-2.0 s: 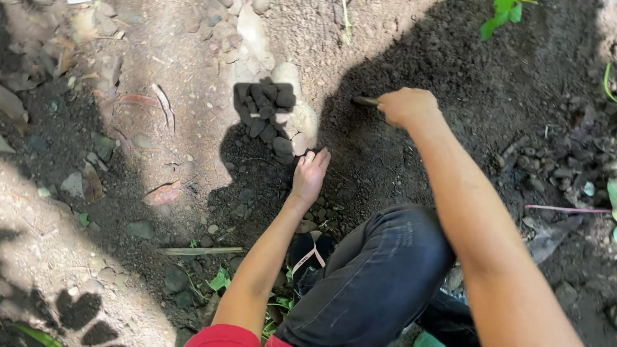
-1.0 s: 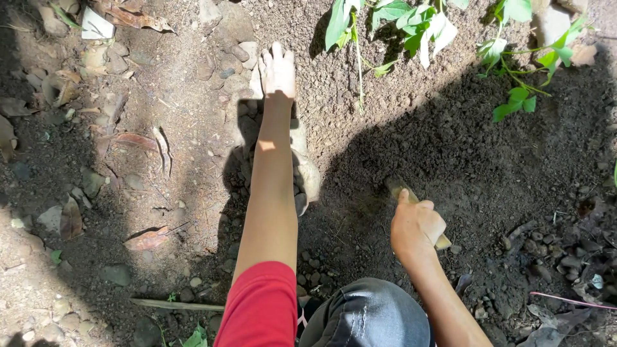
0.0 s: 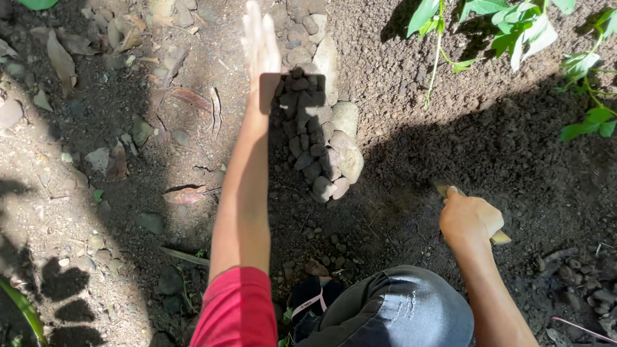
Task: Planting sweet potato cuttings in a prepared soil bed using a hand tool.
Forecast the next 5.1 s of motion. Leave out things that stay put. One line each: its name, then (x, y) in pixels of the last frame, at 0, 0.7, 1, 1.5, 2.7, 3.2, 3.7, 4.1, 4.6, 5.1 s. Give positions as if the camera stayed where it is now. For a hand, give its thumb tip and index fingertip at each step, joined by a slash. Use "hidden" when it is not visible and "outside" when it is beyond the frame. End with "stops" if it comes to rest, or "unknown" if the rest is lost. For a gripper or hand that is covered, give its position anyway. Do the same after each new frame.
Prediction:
machete-like digging blade: (451, 195) (461, 203) (478, 201) (445, 219) (439, 264) (430, 275) (448, 245) (482, 221) (413, 252) (427, 263)
narrow dry brown leaf: hidden (163, 221) (158, 257) (149, 324) stops
left hand: (266, 18)/outside (160, 230)/(158, 218) (165, 303)/(160, 307) (207, 298)/(207, 291) (278, 65)/(266, 53) (294, 44)/(272, 26) (425, 83)/(425, 52) (466, 226)/(418, 226) (432, 265)/(439, 269) (427, 269)/(431, 274)
right hand: (451, 201)/(453, 195) (470, 218)/(467, 198) (497, 223)/(507, 219) (473, 236)/(490, 236) (458, 306)/(453, 277) (444, 312)/(445, 282) (463, 277)/(457, 249) (483, 250)/(497, 231) (427, 279)/(416, 280) (441, 299)/(435, 315)

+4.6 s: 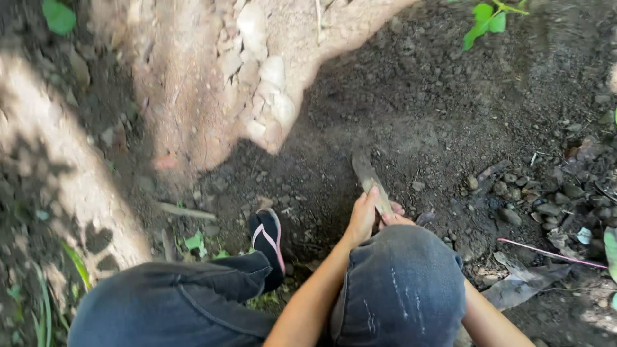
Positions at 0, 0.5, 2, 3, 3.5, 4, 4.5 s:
machete-like digging blade: (372, 185) (367, 182) (370, 190) (398, 168) (453, 140) (475, 97) (453, 106)
left hand: (371, 183)/(386, 191) (369, 188)/(380, 197) (371, 197)/(382, 205) (396, 182)/(413, 194) (403, 150)/(412, 161) (372, 165)/(374, 168) (366, 166)/(369, 167)
right hand: (389, 211)/(380, 213) (385, 217)/(381, 234) (379, 226)/(375, 239) (398, 205)/(387, 216) (451, 173)/(444, 182) (463, 133)/(457, 148) (446, 134)/(435, 150)

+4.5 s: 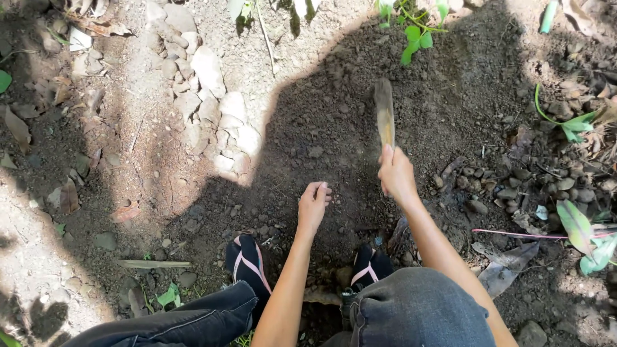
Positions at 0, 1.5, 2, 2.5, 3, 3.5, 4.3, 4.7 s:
machete-like digging blade: (386, 120) (359, 91) (367, 84) (351, 94) (352, 114) (353, 117) (383, 129) (388, 134)
sweet potato cutting with small leaves: hidden hidden hidden hidden (247, 329) (241, 321) (202, 208) (227, 169)
sweet potato cutting with broad leaves: hidden hidden hidden hidden (219, 325) (211, 306) (166, 171) (194, 145)
thin curved sweet potato cutting: hidden hidden hidden hidden hidden (287, 307) (256, 188) (280, 170)
left hand: (325, 184)/(327, 185) (313, 175)/(316, 173) (282, 165)/(280, 165) (188, 218)/(194, 210) (243, 295)/(240, 290) (217, 318)/(214, 321) (148, 175)/(171, 176) (165, 203)/(143, 208)
right hand: (385, 144)/(380, 160) (371, 111)/(366, 125) (376, 108)/(387, 115) (364, 116)/(375, 117) (369, 130)/(382, 127) (367, 136)/(383, 133) (397, 149)/(411, 152) (404, 157)/(416, 167)

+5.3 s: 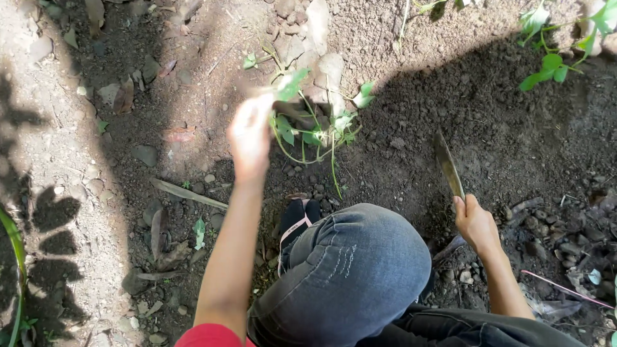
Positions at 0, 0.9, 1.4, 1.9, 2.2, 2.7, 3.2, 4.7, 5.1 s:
machete-like digging blade: (449, 171) (469, 169) (466, 84) (464, 67) (450, 92) (442, 89) (445, 89) (422, 112) (423, 122)
sweet potato cutting with small leaves: (335, 140) (340, 141) (366, 118) (396, 40) (432, 19) (438, 30) (437, 36) stops
left hand: (263, 97)/(275, 96) (331, 121)/(334, 121) (343, 112)/(347, 111) (378, 76)/(381, 67) (427, 59)/(427, 57) (426, 57)/(423, 58) (426, 52)/(422, 57) (423, 54)/(420, 57) (419, 54)/(416, 60)
right hand: (457, 199)/(463, 209) (479, 200)/(484, 182) (478, 114)/(479, 97) (475, 98)/(478, 81) (463, 122)/(463, 101) (456, 113)/(458, 96) (455, 116)/(458, 102) (430, 143)/(434, 122) (428, 151)/(433, 133)

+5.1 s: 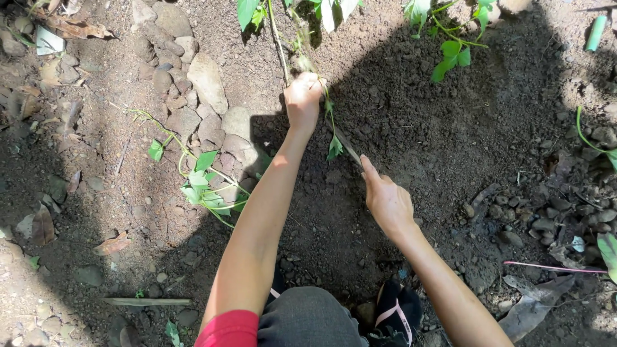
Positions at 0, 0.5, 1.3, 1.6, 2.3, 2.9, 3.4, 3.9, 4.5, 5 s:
machete-like digging blade: (350, 149) (365, 156) (367, 76) (374, 76) (327, 158) (390, 148) (376, 149) (388, 183) (389, 199) (385, 203)
sweet potato cutting with broad leaves: (196, 166) (196, 166) (196, 166) (196, 166) (196, 166) (196, 166) (196, 166) (196, 166) (183, 191) (207, 203)
left hand: (321, 78)/(322, 84) (320, 86)/(316, 97) (321, 97)/(322, 88) (316, 114)/(308, 104) (285, 108)/(279, 95) (297, 103)/(282, 90) (340, 101)/(322, 85) (282, 200)/(282, 195) (177, 208)/(182, 206) (199, 231)/(206, 223)
right hand: (365, 178)/(364, 157) (382, 188)/(379, 170) (382, 112)/(386, 88) (386, 113)/(390, 90) (345, 184)/(340, 163) (402, 179)/(401, 162) (383, 180)/(385, 161) (403, 212)/(403, 194) (401, 227)/(400, 212) (399, 235)/(401, 220)

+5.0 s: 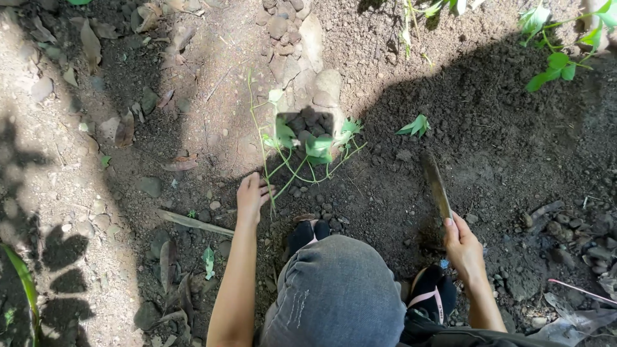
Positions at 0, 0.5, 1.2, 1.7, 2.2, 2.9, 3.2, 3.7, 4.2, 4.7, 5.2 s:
machete-like digging blade: (439, 191) (414, 216) (504, 161) (513, 134) (528, 130) (529, 115) (528, 123) (538, 109) (531, 113) (524, 116) (520, 79)
sweet potato cutting with broad leaves: (268, 154) (262, 146) (275, 73) (531, 51) (528, 56) (518, 36) (500, 37) (519, 31) (505, 40) (493, 42) (515, 18)
left hand: (257, 175)/(261, 172) (262, 158)/(254, 155) (269, 59)/(266, 50) (563, 28)/(550, 22) (543, 44)/(533, 42) (530, 24)/(526, 24) (508, 21)/(503, 23) (535, 2)/(530, 3) (513, 26)/(515, 24) (501, 26)/(497, 27) outside
right hand: (448, 221)/(449, 211) (425, 244)/(429, 234) (511, 197)/(523, 178) (522, 153)/(530, 136) (535, 158)/(539, 139) (539, 149)/(540, 130) (544, 159)/(541, 140) (553, 140)/(549, 125) (513, 103)/(520, 82) (537, 159)/(539, 136) (525, 101)/(530, 84)

